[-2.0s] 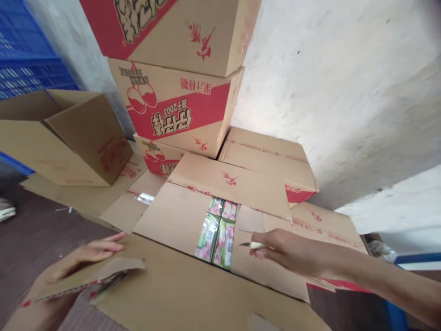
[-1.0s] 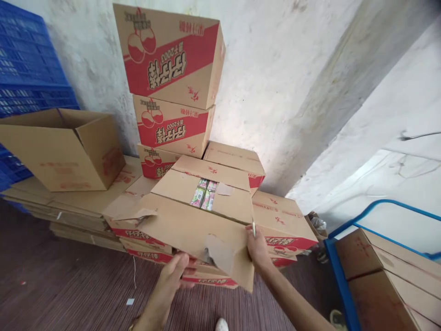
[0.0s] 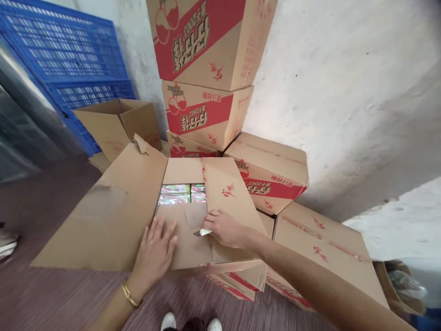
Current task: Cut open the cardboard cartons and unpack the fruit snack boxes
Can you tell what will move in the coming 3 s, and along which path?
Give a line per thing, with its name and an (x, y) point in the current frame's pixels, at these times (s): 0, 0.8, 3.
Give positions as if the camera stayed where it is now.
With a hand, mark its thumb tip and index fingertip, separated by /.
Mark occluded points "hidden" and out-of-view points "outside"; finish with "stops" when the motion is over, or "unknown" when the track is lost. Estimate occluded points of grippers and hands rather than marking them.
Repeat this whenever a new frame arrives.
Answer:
small pale utility knife: (205, 232) (197, 198) (198, 192)
left hand: (173, 239)/(176, 224) (195, 218)/(188, 204) (194, 170)/(191, 165)
right hand: (211, 232)/(205, 234) (196, 201)/(196, 199) (200, 193)/(198, 192)

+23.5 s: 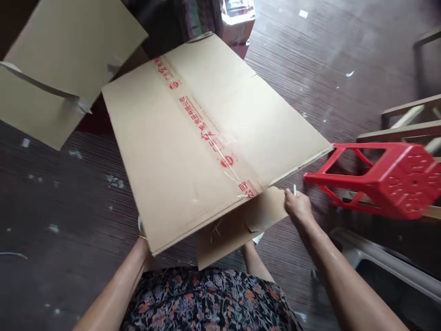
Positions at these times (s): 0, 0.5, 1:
brown cardboard carton with red print: (210, 147) (201, 154) (199, 150)
small pale utility knife: (295, 190) (305, 199) (311, 187)
right hand: (291, 192)/(289, 201) (300, 195)/(293, 206) (302, 187)/(294, 196)

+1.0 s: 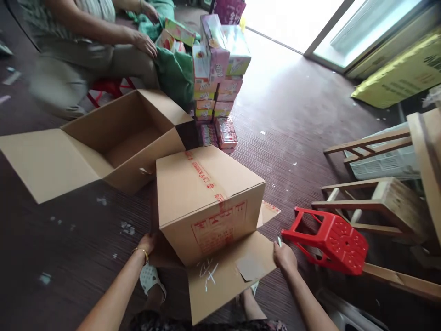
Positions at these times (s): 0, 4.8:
small pale utility knife: (279, 242) outside
right hand: (274, 242)/(272, 248) outside

